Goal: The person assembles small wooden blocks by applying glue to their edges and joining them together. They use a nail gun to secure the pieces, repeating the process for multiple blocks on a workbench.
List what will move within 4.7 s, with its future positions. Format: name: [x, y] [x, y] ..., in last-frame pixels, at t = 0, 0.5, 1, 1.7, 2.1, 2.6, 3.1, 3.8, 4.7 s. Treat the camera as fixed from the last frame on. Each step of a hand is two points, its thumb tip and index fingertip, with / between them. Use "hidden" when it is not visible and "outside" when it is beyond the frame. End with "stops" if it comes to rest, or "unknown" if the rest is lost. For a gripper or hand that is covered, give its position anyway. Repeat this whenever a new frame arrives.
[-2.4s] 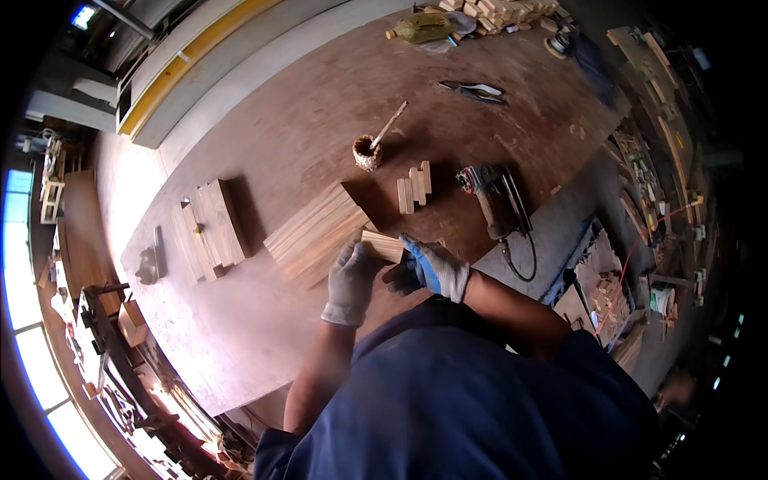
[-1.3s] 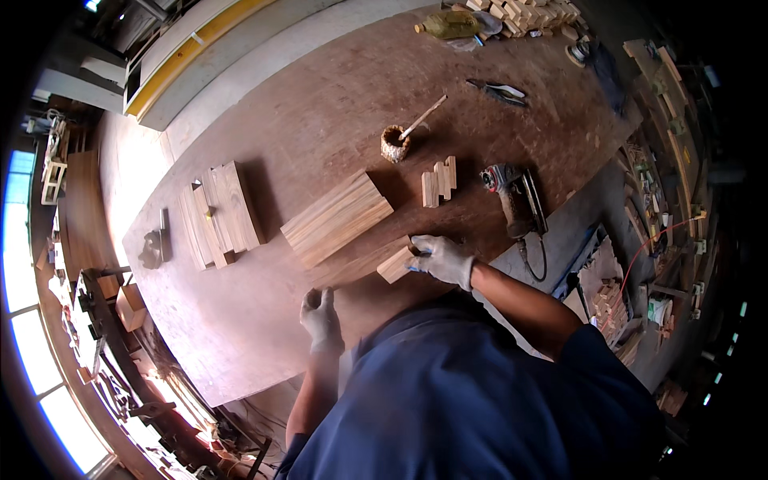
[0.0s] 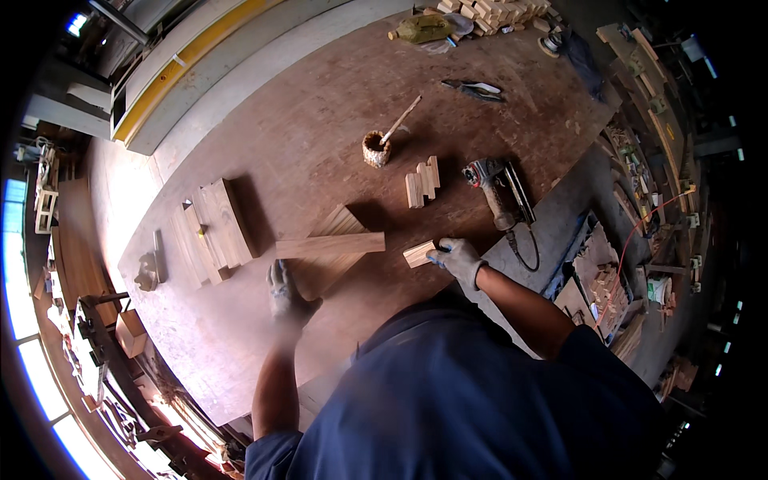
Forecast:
bundle of small wooden blocks: [420, 254] [403, 252] [358, 228] [347, 218] [351, 218] [354, 214] [355, 204] [381, 192] [376, 197]
long wooden strip: [330, 245] [313, 247] stops
wooden glue stick: [401, 120] [401, 120] [401, 120] [401, 142] [407, 150] [436, 149] [438, 155] [449, 168] [447, 183]
crusted glue pot: [377, 150] [377, 150] [377, 150] [385, 169] stops
left hand: [319, 297]/[281, 258] [351, 280]/[325, 253] [361, 231]/[354, 220] [347, 234]/[354, 222] [347, 231]/[355, 219] [347, 220]/[357, 212] [354, 209]/[362, 202] [370, 192]/[387, 187] [368, 205]/[377, 195]
right hand: [427, 255]/[437, 252] [415, 246]/[416, 254] [391, 168]/[398, 170] [389, 151]/[397, 156] [391, 159]/[397, 164] [434, 143]/[430, 149] [440, 147]/[433, 154] [463, 157]/[450, 163] [456, 174]/[444, 178]

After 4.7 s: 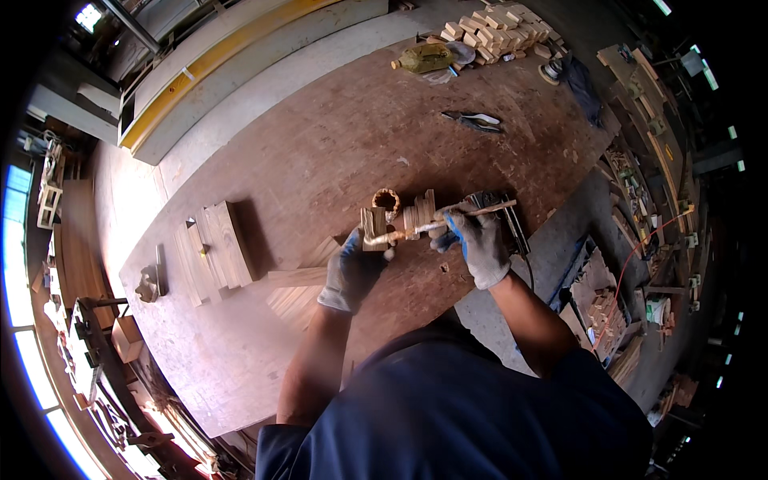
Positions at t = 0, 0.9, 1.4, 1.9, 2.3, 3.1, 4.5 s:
bundle of small wooden blocks: [374, 228] [369, 235] [367, 236] [365, 239] [360, 237] [360, 238] [355, 231]
wooden glue stick: [440, 223] [440, 220] [442, 215] [448, 216] [442, 255] [447, 222] [431, 252]
left hand: [367, 236]/[376, 226] [356, 238]/[373, 227] [365, 243]/[373, 230] [360, 246]/[369, 233] [357, 244]/[366, 230] [364, 250]/[366, 234] [335, 236]/[358, 225]
right hand: [451, 211]/[440, 214] [450, 215]/[437, 215] [446, 212]/[432, 210] [454, 216]/[443, 211] [443, 252]/[434, 250] [452, 223]/[442, 218] [436, 261]/[422, 257]

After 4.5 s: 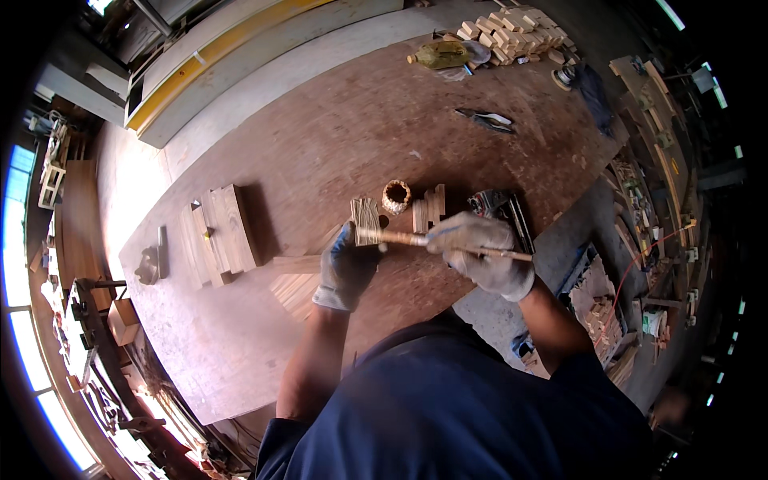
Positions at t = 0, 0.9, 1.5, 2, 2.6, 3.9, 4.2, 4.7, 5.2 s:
bundle of small wooden blocks: [365, 221] [367, 221] [370, 231] [367, 224] [365, 229] [379, 256] stops
wooden glue stick: [444, 244] [447, 240] [447, 217] [451, 242] [449, 226] [425, 176] stops
left hand: [345, 225]/[368, 215] [371, 238]/[372, 216] [373, 244]/[375, 225] [343, 227]/[369, 217] [371, 240]/[368, 222] [350, 280]/[361, 253] [353, 277]/[364, 251] [352, 278]/[363, 251] [358, 271]/[361, 252]
right hand: [449, 253]/[436, 248] [455, 249]/[443, 247] [453, 223]/[443, 215] [458, 250]/[447, 247] [458, 230]/[446, 228] [410, 273]/[413, 270] stops

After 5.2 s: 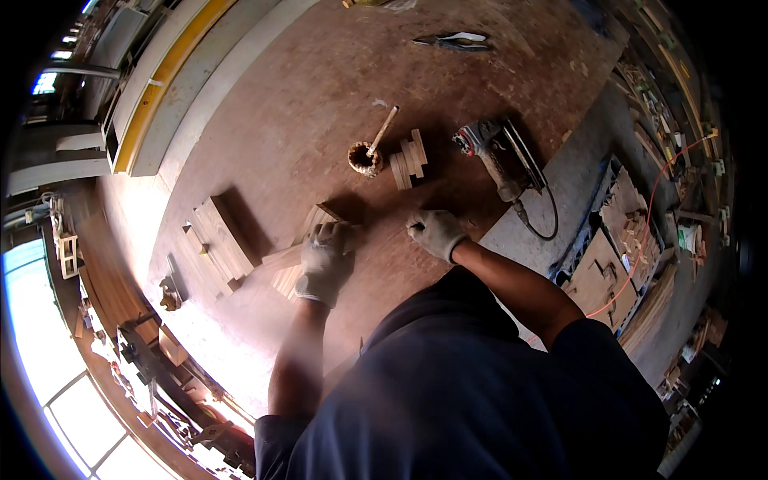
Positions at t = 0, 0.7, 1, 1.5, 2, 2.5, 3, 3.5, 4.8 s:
bundle of small wooden blocks: [349, 235] [342, 262] [342, 262] [342, 262] [342, 262] [419, 259] [432, 258] stops
left hand: [350, 247]/[347, 226] [321, 218]/[310, 214] [350, 219]/[344, 212] [405, 210]/[396, 202] [391, 213]/[384, 205] [391, 220]/[378, 195] [394, 250]/[397, 226] [394, 246]/[398, 230] [400, 247]/[406, 229]
right hand: [410, 228]/[412, 227] [371, 279]/[372, 275] [346, 286]/[348, 275] [391, 280]/[390, 265] [377, 287]/[376, 272] [390, 282]/[389, 265] [415, 289]/[412, 269] [411, 289]/[409, 269] [474, 196]/[485, 173]

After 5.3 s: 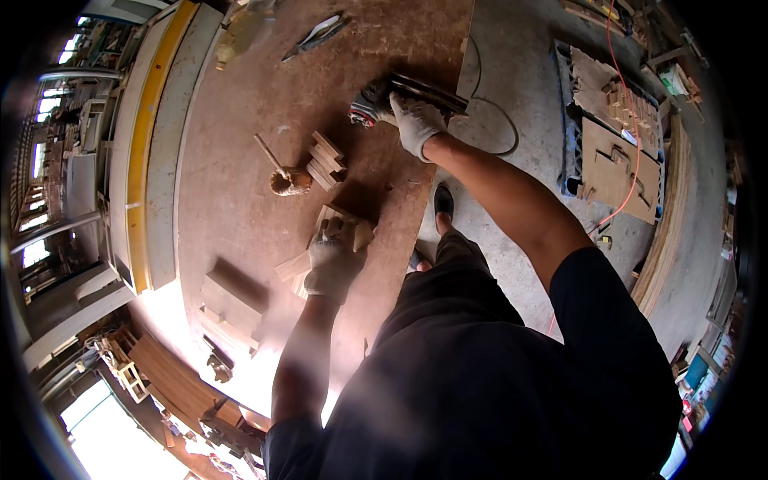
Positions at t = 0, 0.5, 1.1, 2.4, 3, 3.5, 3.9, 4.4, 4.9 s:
bundle of small wooden blocks: [360, 234] [362, 234] [362, 234] [362, 234] [363, 233] [362, 234] [358, 228] [341, 253] [341, 253]
pneumatic nail gun: [402, 104] [423, 204] [415, 219] [411, 221] [413, 221] [421, 219] [451, 169] [496, 43] outside
left hand: [361, 242]/[356, 222] [363, 240]/[358, 222] [365, 242]/[356, 222] [363, 239]/[358, 222] [363, 234]/[358, 222] [363, 240]/[356, 221] [362, 240]/[352, 219] [481, 133]/[456, 102] [489, 32]/[486, 22]
right hand: [404, 121]/[397, 96] [438, 219]/[437, 205] [428, 233]/[416, 219] [424, 232]/[417, 220] [424, 235]/[422, 223] [435, 235]/[433, 219] [470, 190]/[466, 179] [501, 65]/[484, 53] outside

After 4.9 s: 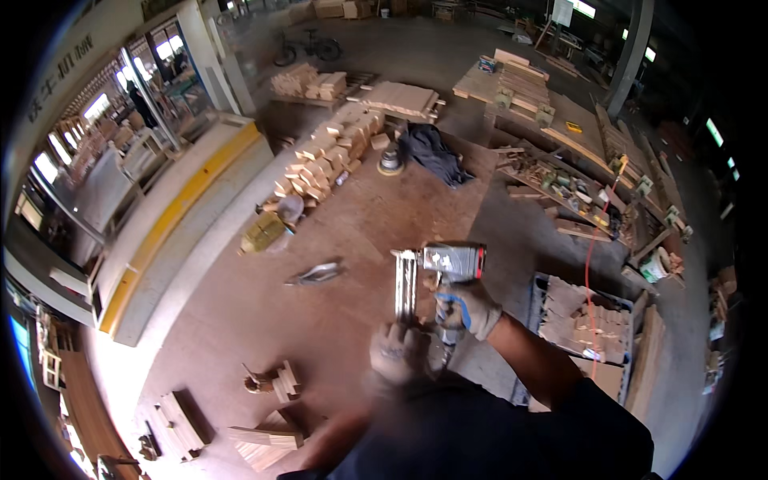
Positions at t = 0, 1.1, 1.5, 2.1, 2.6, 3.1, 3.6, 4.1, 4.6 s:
pneumatic nail gun: [438, 278] [400, 218] [399, 236] [405, 251] [403, 250] stops
yellow plastic bottle: [264, 232] [264, 232] [264, 232] [264, 232] [275, 247] [284, 256] [284, 268] stops
left hand: [426, 340]/[425, 334] [420, 303]/[410, 301] [399, 307]/[391, 306] [284, 253]/[272, 248] [282, 266]/[281, 267] [293, 264]/[291, 268] [293, 261]/[278, 263] [284, 262]/[267, 263] [282, 274]/[282, 277]
right hand: [437, 290]/[428, 284] [397, 210]/[394, 216] [391, 227]/[393, 229] [405, 241]/[406, 245] [404, 240]/[405, 244] [403, 239]/[404, 244] stops

